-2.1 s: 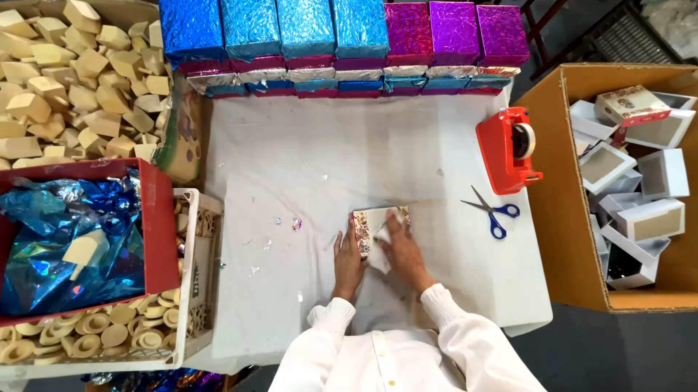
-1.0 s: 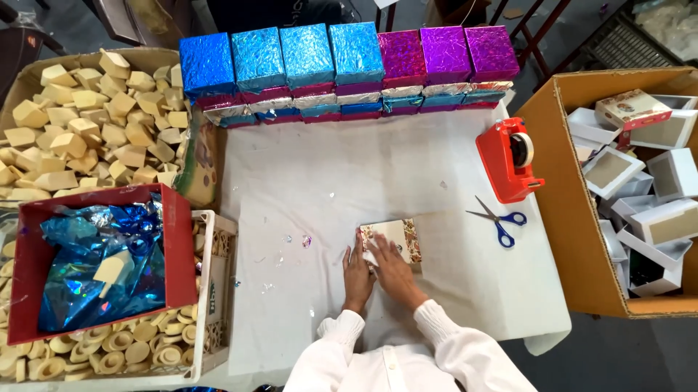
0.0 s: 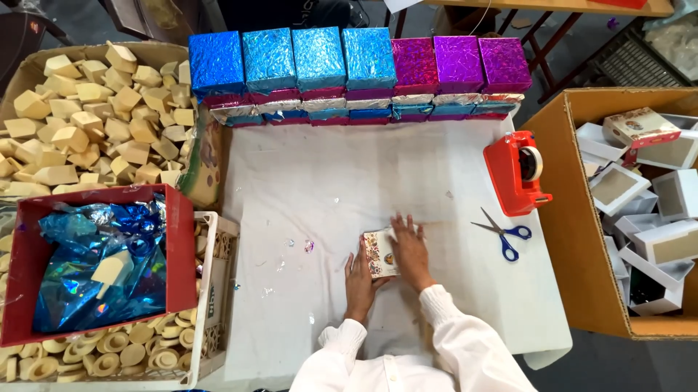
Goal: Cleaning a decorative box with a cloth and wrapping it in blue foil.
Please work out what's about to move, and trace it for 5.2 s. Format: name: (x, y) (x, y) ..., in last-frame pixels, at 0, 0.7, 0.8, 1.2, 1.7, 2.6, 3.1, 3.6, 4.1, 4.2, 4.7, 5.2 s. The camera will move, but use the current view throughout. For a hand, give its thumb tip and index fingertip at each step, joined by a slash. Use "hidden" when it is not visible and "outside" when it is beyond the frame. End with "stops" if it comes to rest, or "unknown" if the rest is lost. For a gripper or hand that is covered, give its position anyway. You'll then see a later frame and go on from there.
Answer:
white cleaning cloth: (395, 240) (365, 257) (376, 264) (386, 243) (367, 235) (364, 242) (364, 250) (398, 242) (363, 236) (368, 232) (391, 249) (392, 265)
left hand: (392, 278)/(360, 240) (372, 274)/(359, 241) (383, 279)/(355, 241) (386, 278)/(356, 241) (388, 276)/(356, 242) (378, 267)/(367, 244) (372, 266)/(361, 241) (392, 276)/(356, 240) stops
right hand: (390, 239)/(393, 217) (365, 267)/(365, 240) (380, 272)/(377, 245) (383, 253)/(390, 227) (365, 234)/(368, 213) (361, 251)/(362, 227) (363, 259)/(366, 233) (398, 245)/(399, 221) (360, 238)/(361, 215) (365, 233)/(368, 210) (390, 251)/(393, 227) (391, 269)/(399, 244)

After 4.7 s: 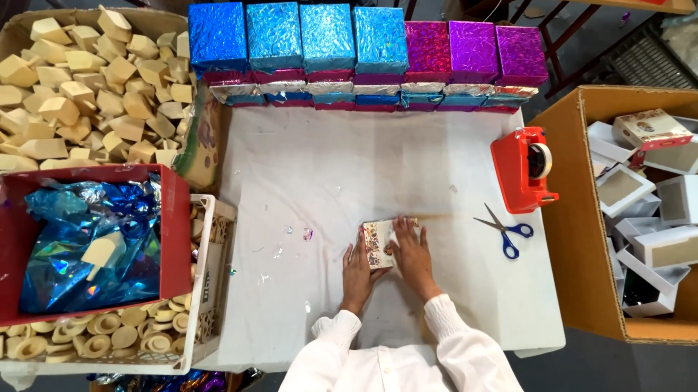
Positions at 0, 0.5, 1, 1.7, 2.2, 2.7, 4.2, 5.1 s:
white cleaning cloth: (394, 242) (394, 258) (387, 233) (398, 240) (400, 245) (364, 247) (391, 259) (382, 264)
left hand: (389, 269)/(359, 233) (390, 271)/(358, 232) (386, 271)/(359, 234) (390, 276)/(358, 238) (389, 273)/(358, 236) (367, 262)/(363, 245) (392, 274)/(362, 239) (389, 275)/(366, 239)
right hand: (392, 243)/(397, 219) (392, 262)/(402, 236) (382, 236)/(391, 212) (394, 243)/(404, 220) (400, 252)/(401, 226) (364, 256)/(364, 232) (390, 266)/(394, 243) (384, 263)/(387, 238)

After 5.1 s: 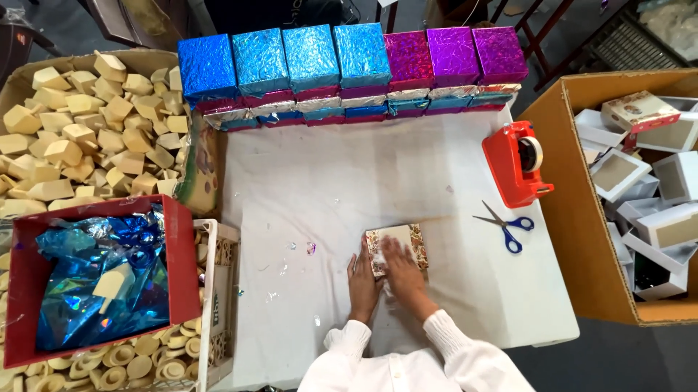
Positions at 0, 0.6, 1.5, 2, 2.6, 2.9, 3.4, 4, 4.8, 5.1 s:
white cleaning cloth: (381, 265) (360, 244) (389, 254) (392, 259) (388, 259) (389, 263) (379, 272) (401, 283) (374, 255) (400, 282)
left hand: (389, 276)/(363, 242) (378, 271)/(373, 250) (384, 269)/(354, 232) (259, 273)/(357, 231) (402, 282)/(375, 243) (383, 271)/(364, 240) (380, 273)/(356, 245) (389, 271)/(360, 245) (380, 272)/(357, 243) (386, 270)/(357, 241)
right hand: (383, 264)/(384, 239) (360, 259)/(361, 234) (386, 255)/(393, 232) (388, 253)/(396, 232) (386, 260)/(389, 240) (389, 258)/(392, 236) (367, 249)/(365, 226) (396, 269)/(394, 245) (373, 256)/(369, 232) (393, 249)/(396, 226)

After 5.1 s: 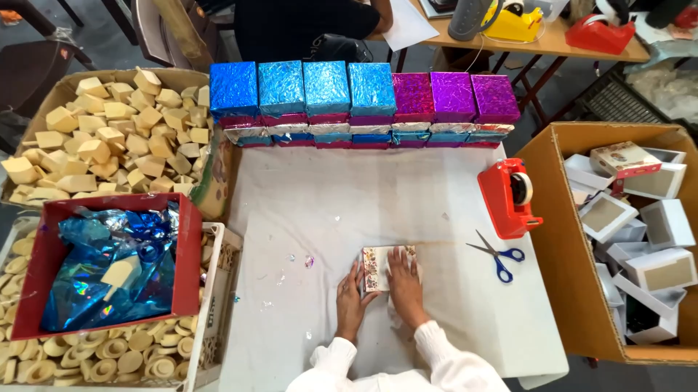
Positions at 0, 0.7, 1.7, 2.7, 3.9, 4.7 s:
cream floral decorative box: (389, 269) (397, 285) (397, 285) (398, 287) (398, 262) (393, 265)
white cleaning cloth: (393, 306) (391, 321) (276, 272) (259, 279) (268, 276) (268, 276)
left hand: (380, 293)/(353, 261) (353, 331)/(367, 319) (264, 301)/(257, 292) (274, 290)/(254, 282) (380, 279)/(371, 263) (375, 281)/(369, 267)
right hand: (388, 273)/(392, 249) (401, 297)/(394, 283) (357, 362)/(350, 332) (379, 302)/(390, 271) (424, 271)/(431, 255) (422, 272)/(421, 261)

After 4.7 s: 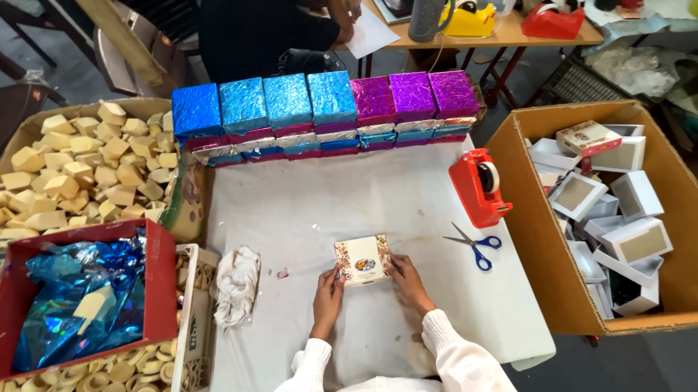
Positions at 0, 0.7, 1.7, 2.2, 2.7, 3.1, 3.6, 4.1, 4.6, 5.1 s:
cream floral decorative box: (363, 260) (358, 268) (358, 268) (358, 268) (358, 268) (358, 268) (358, 268) (377, 267) (391, 274) (391, 281)
left hand: (343, 277)/(338, 265) (323, 294)/(325, 287) (442, 325)/(437, 315) (441, 334)/(442, 326) (449, 329)/(447, 318) (457, 326)/(455, 317) (431, 338)/(425, 322) (420, 358)/(418, 353) outside outside
right hand: (389, 264)/(388, 253) (467, 284)/(461, 280) unknown

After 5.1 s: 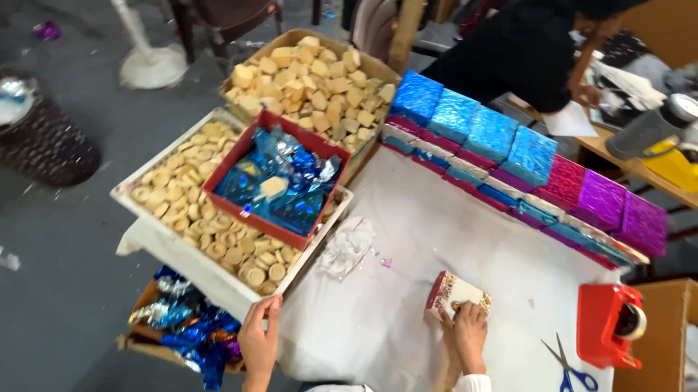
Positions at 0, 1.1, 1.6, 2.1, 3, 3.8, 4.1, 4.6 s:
cream floral decorative box: (458, 299) (469, 292) (461, 299) (469, 309) (455, 321) stops
crumpled blue foil sheet: (201, 354) (201, 354) (201, 354) (201, 354) (201, 376) outside outside (220, 360)
right hand: (440, 312)/(463, 308) (450, 306)/(467, 297) (443, 312)/(459, 305) (453, 320)/(469, 308) outside (231, 376)/(215, 361) (263, 377)/(249, 366) (236, 352)/(232, 339)

